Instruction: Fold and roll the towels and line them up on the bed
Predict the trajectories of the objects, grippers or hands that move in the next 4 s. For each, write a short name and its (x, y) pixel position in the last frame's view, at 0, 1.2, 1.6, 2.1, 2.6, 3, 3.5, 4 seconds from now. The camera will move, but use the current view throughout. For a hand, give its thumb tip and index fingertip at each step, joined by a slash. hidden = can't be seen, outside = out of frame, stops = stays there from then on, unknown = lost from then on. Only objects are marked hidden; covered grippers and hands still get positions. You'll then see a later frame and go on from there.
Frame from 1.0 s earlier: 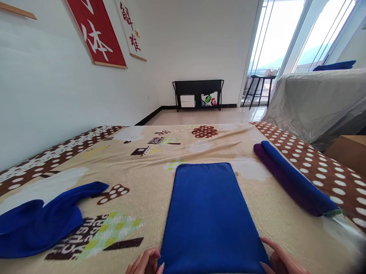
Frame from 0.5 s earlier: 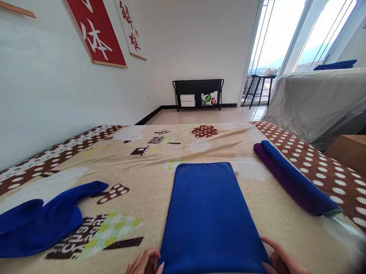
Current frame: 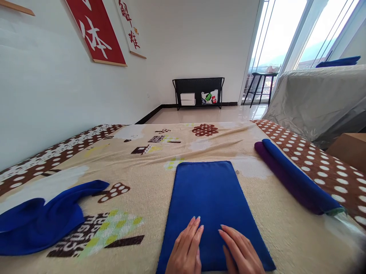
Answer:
blue towel: (209, 208) (209, 208) (209, 208) (208, 204) (209, 202) stops
left hand: (192, 248)/(203, 229) (203, 188)/(206, 175) (187, 170)/(185, 162) (179, 165)/(179, 165) (179, 163)/(179, 164) (179, 161)/(179, 162) (197, 168)/(199, 161) (190, 168)/(185, 161)
right hand: (230, 247)/(220, 234) (210, 182)/(205, 174) (223, 167)/(223, 160) (229, 162)/(228, 162) (229, 160)/(230, 161) (229, 159)/(230, 160) (214, 166)/(212, 159) (219, 167)/(221, 160)

